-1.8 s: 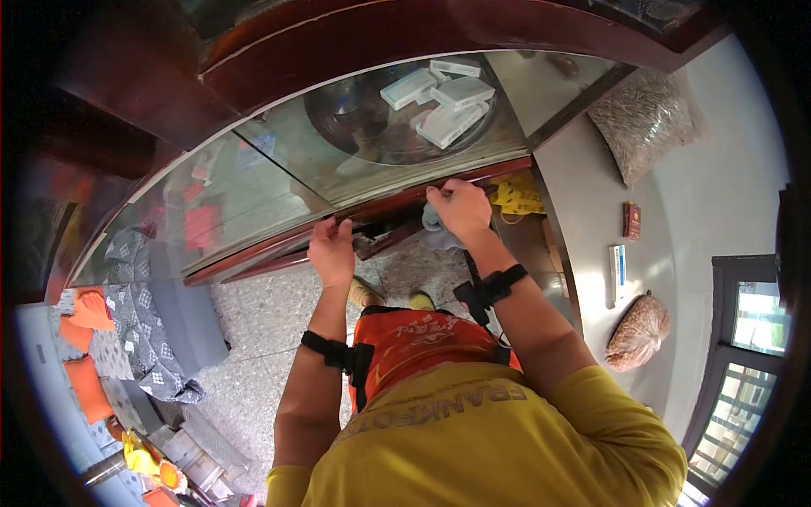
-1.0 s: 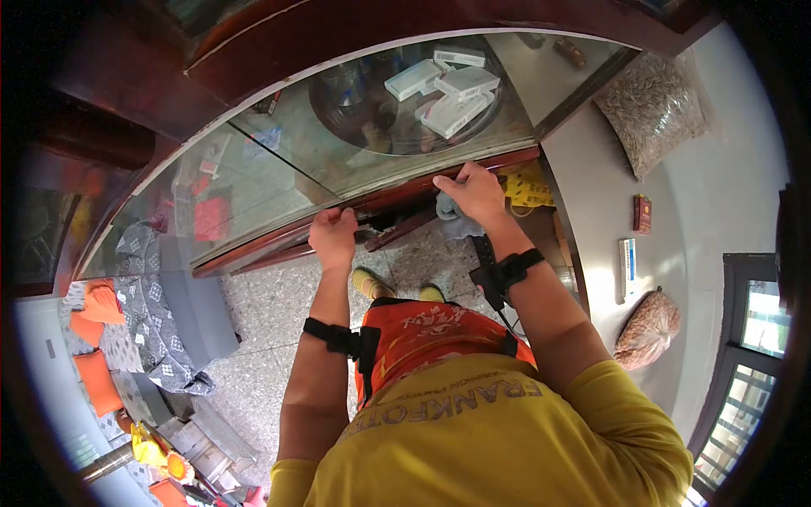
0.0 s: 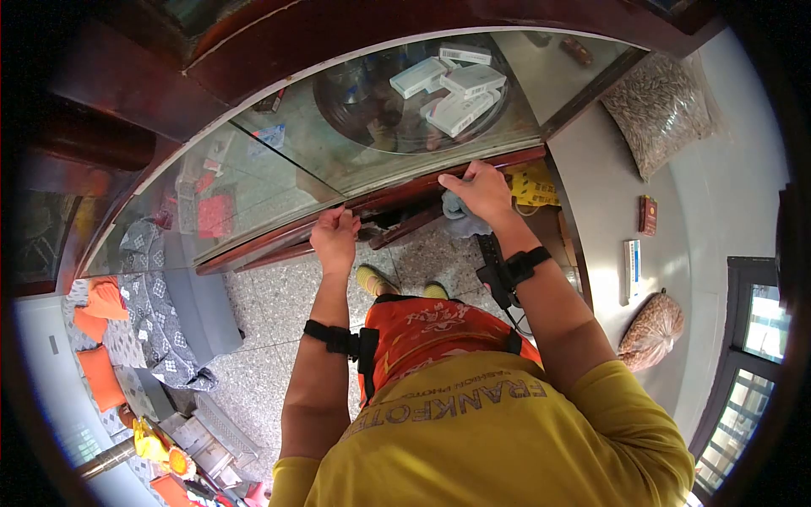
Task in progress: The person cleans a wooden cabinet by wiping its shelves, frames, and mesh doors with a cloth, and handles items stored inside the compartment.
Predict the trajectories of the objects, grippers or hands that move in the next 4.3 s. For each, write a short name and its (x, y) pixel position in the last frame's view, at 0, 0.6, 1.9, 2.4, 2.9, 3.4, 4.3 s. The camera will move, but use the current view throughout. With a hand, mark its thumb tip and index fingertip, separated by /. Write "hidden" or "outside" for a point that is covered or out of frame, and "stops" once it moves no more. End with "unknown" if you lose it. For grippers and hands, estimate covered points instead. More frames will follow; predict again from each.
gray cleaning cloth: (461, 215) (462, 216) (523, 179) (446, 199) (451, 198) (460, 195) (346, 245)
left hand: (347, 211)/(347, 209) (361, 196)/(341, 203) (352, 218)/(344, 212) (347, 240)/(352, 215) (365, 205)/(351, 214) (364, 204)/(350, 217) (323, 246)/(324, 246)
right hand: (443, 181)/(470, 184) (443, 182)/(469, 183) (545, 168)/(541, 164) (467, 178)/(480, 183) (472, 184)/(472, 189) (478, 182)/(483, 185) (346, 227)/(362, 220)

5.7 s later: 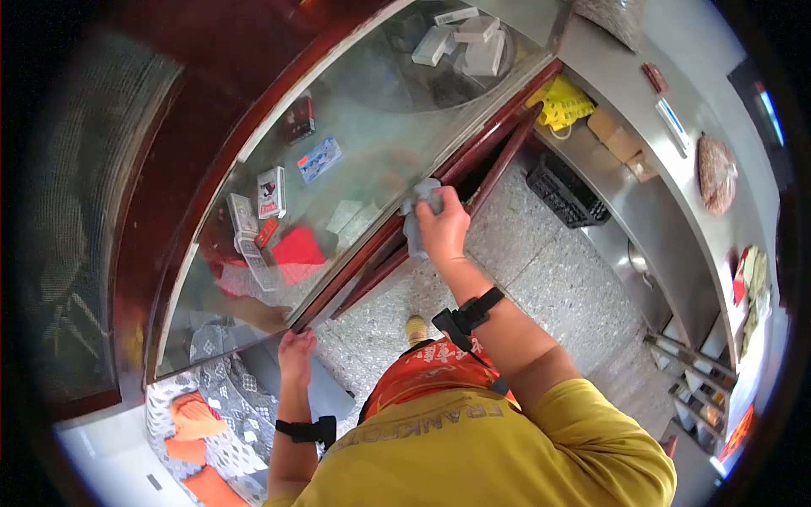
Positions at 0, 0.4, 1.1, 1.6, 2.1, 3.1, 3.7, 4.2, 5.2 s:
gray cleaning cloth: (419, 215) (316, 322) (338, 309) (351, 340) (466, 310) (507, 301) (476, 303) (503, 322) (506, 313)
stack of playing cards and card boxes: (257, 213) (257, 213) (257, 213) (257, 213) (257, 213) (257, 213) (266, 201) (261, 190) (288, 121)
sliding glass panel: (279, 228) (279, 228) (279, 228) (279, 228) (293, 241) (413, 105) stops
left hand: (305, 339)/(298, 326) (296, 349)/(295, 328) (293, 326)/(298, 320) (295, 357)/(293, 336) (287, 298)/(261, 283) (420, 215)/(424, 188) (290, 204)/(262, 197) (264, 189)/(258, 194) (277, 101)/(258, 94)
right hand: (416, 206)/(429, 198) (312, 335)/(313, 322) (340, 299)/(346, 304) (346, 317)/(349, 320) (473, 273)/(465, 284) (519, 262)/(504, 277) (490, 269)/(476, 282) (531, 292)/(511, 294) (535, 289)/(515, 296)

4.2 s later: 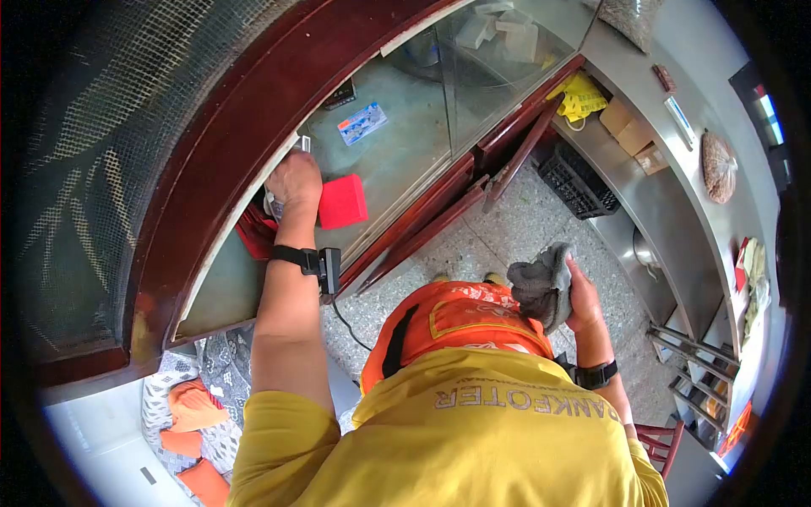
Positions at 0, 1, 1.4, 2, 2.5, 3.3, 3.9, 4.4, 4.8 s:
gray cleaning cloth: (542, 286) (545, 278) (558, 295) (550, 280) (510, 269) (533, 298) (531, 298) (527, 311) (527, 310)
stack of playing cards and card boxes: (297, 152) (327, 88) (356, 81) (352, 78) (445, 228) (512, 246) (507, 244) (482, 266) (481, 270)
left hand: (302, 150)/(293, 156) (320, 66)/(298, 58) (357, 57)/(351, 64) (354, 79)/(334, 52) (446, 193)/(435, 176) (315, 225)/(279, 225) (322, 263)/(303, 234) (445, 288)/(434, 233) (478, 277)/(464, 226)
right hand: (569, 255)/(549, 259) (571, 253)/(552, 262) (588, 276)/(569, 276) (575, 259)/(560, 261) (519, 246)/(491, 246) (524, 255)/(495, 252) (516, 252)/(490, 245) (498, 284)/(477, 260) (497, 283)/(480, 257)

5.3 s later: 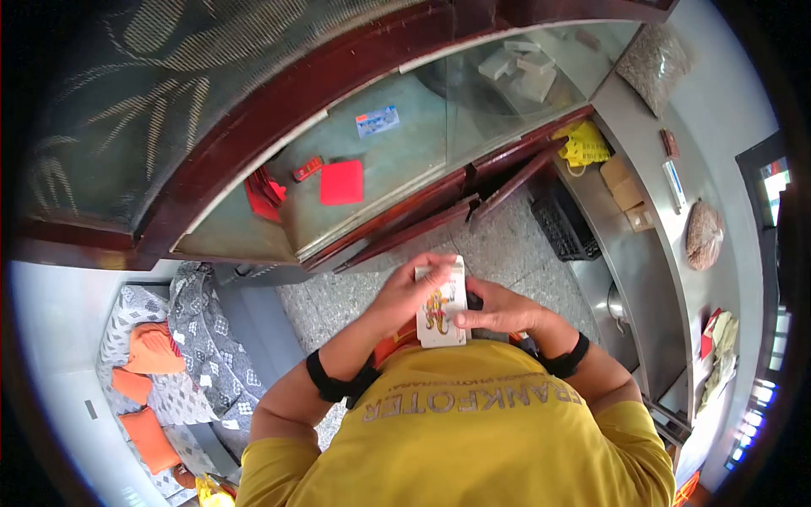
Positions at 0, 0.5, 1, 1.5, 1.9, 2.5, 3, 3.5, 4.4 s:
gray cleaning cloth: (475, 304) (535, 234) (628, 89) (586, 36) (561, 23) (548, 16) (554, 20) (755, 232) (762, 259)
stack of playing cards and card boxes: (441, 300) (455, 278) (415, 298) (427, 291) (469, 244) (449, 120) (424, 242) (511, 209) (594, 206)
left hand: (445, 273)/(453, 262) (452, 288)/(450, 248) (394, 336)/(404, 251) (404, 327)/(406, 253) (439, 282)/(465, 201) (431, 181)/(420, 91) (426, 255)/(416, 218) (514, 219)/(509, 177) (599, 205)/(585, 183)
right hand: (453, 325)/(443, 293) (463, 316)/(458, 255) (635, 47)/outside outside outside outside outside (763, 180)/(756, 145) (781, 239)/(777, 199)

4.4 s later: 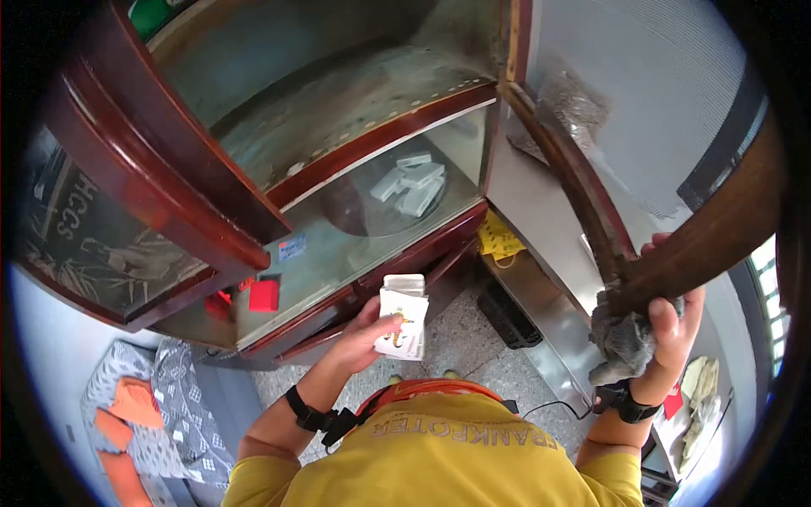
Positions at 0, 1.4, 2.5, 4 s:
gray cleaning cloth: (623, 340) (607, 337) (289, 235) (353, 334)
stack of playing cards and card boxes: (403, 317) (376, 207) hidden (306, 247)
wood-framed mesh cabinet door: (634, 139) (633, 159) (305, 21) (313, 145)
left hand: (397, 317)/(404, 296) (371, 223)/(370, 182) (218, 239)/(238, 225) (216, 275)/(211, 271)
right hand: (656, 305)/(665, 243) (664, 309)/(657, 258) (275, 193)/(285, 157) (347, 302)/(355, 289)

